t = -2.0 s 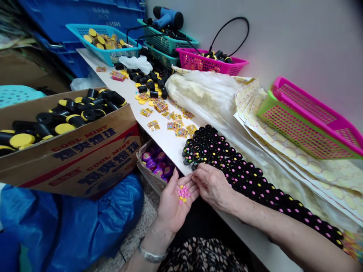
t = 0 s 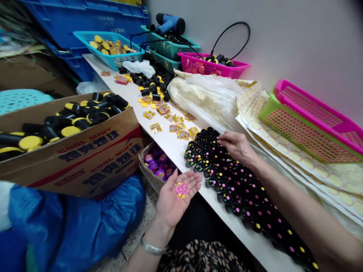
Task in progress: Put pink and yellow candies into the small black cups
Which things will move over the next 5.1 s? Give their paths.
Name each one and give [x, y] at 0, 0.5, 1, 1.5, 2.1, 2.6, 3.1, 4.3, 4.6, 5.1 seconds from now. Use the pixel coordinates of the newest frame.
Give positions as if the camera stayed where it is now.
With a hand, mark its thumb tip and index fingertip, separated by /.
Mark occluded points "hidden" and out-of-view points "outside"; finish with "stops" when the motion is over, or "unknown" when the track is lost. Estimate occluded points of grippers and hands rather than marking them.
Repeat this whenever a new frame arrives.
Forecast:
handful of pink and yellow candies: [181, 190] [183, 190] [188, 196] [191, 194] [181, 189] [182, 187] [185, 189] [184, 190] [182, 189] [182, 188]
left hand: [181, 172]/[194, 172] [170, 171]/[194, 169] [184, 173]/[202, 170] [185, 171]/[203, 169] [181, 171]/[193, 171] [183, 170]/[194, 170] [175, 169]/[196, 168] [182, 170]/[198, 170] [180, 170]/[195, 173] [180, 170]/[194, 172]
right hand: [218, 142]/[216, 144] [195, 196]/[187, 195] [200, 185]/[197, 186] [201, 185]/[198, 186] [208, 143]/[207, 147] [206, 144]/[208, 149] [199, 175]/[197, 177] [196, 178]/[195, 182] [202, 153]/[201, 157] [199, 148]/[201, 152]

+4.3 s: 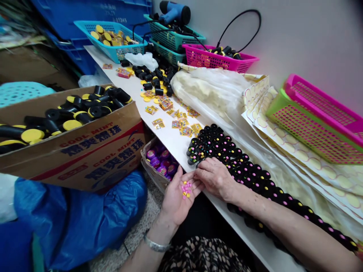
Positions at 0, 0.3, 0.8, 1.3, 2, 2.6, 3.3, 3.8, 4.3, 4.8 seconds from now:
handful of pink and yellow candies: [187, 188] [184, 187] [184, 186] [184, 185] [185, 188] [186, 190] [178, 185] [179, 183] [177, 183] [181, 187]
left hand: [184, 168]/[201, 169] [182, 168]/[197, 171] [182, 168]/[196, 171] [183, 167]/[197, 171] [175, 167]/[197, 167] [183, 169]/[198, 172] [177, 166]/[192, 168] [179, 166]/[191, 167] [176, 166]/[190, 167] [172, 166]/[194, 165]
right hand: [198, 177]/[197, 180] [205, 152]/[203, 155] [202, 146]/[204, 150] [203, 146]/[205, 151] [198, 182]/[192, 184] [195, 185]/[196, 186] [200, 142]/[197, 146] [194, 140]/[197, 145] [194, 141]/[196, 145] [193, 177]/[188, 179]

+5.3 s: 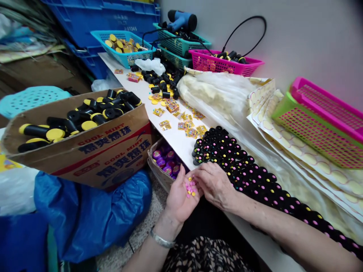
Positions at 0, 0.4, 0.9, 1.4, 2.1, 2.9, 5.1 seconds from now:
handful of pink and yellow candies: [191, 187] [192, 188] [191, 186] [185, 181] [185, 182] [183, 182] outside
left hand: [186, 167]/[201, 168] [187, 167]/[205, 166] [186, 165]/[204, 166] [183, 163]/[197, 165] [184, 164]/[197, 166] [183, 165]/[195, 166] outside
right hand: [198, 180]/[195, 180] [203, 172]/[199, 173] [206, 165]/[202, 168] [208, 138]/[207, 141] [209, 140]/[208, 143] [201, 140]/[203, 146] outside

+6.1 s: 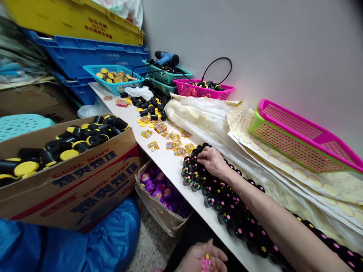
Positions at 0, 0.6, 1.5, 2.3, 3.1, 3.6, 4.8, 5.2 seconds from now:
handful of pink and yellow candies: [206, 263] [183, 260] [177, 238] [185, 229] outside [216, 238] [192, 210] [191, 211]
left hand: [209, 233]/[225, 260] [186, 227]/[203, 240] [177, 214]/[192, 221] [176, 200]/[200, 199] [225, 224]/[252, 248] [211, 199]/[231, 204] [188, 186]/[206, 187] [185, 184]/[205, 185]
right hand: [199, 159]/[198, 160] [192, 158]/[191, 161] [191, 161]/[191, 163] [205, 196]/[199, 197] [230, 251]/[224, 255] [218, 218]/[216, 225] [207, 155]/[205, 159] [210, 153]/[206, 155]

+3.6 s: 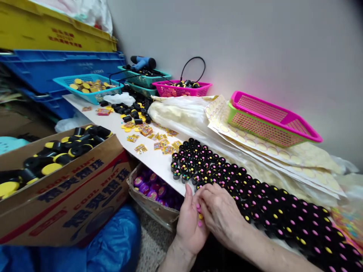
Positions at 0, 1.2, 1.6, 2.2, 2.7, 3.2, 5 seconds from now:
handful of pink and yellow candies: [200, 215] [180, 199] [178, 200] [178, 204] [185, 210] [185, 204] [190, 217]
left hand: [194, 185]/[210, 185] [175, 179]/[191, 177] [172, 178]/[189, 175] [166, 182]/[188, 176] [180, 185]/[196, 179] [179, 182]/[194, 177] [192, 198]/[206, 206]
right hand: [202, 200]/[201, 207] [192, 150]/[191, 154] [192, 147]/[189, 149] [190, 208]/[182, 209] [196, 187]/[195, 193] [197, 186]/[191, 188] [184, 147]/[185, 150]

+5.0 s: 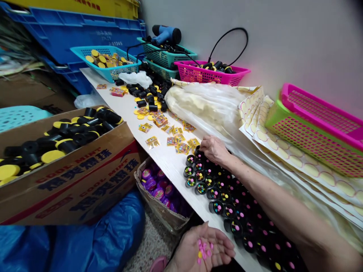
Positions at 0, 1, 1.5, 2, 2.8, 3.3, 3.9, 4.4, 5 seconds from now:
handful of pink and yellow candies: [204, 249] [201, 243] [197, 235] [203, 250] [194, 242] [192, 240] [191, 235] [194, 236] [193, 233]
left hand: [208, 222]/[227, 240] [202, 215]/[221, 229] [183, 199]/[210, 201] [193, 208]/[222, 216] [192, 208]/[216, 212] [188, 203]/[209, 209] [189, 203]/[208, 212] [197, 208]/[211, 211] [194, 206]/[208, 207]
right hand: [203, 149]/[203, 153] [205, 148]/[203, 148] [211, 229]/[201, 227] [218, 216]/[211, 218] [215, 217]/[209, 219] [211, 216]/[205, 215] [214, 209]/[209, 212] [215, 220]/[209, 220] [210, 219]/[206, 219]

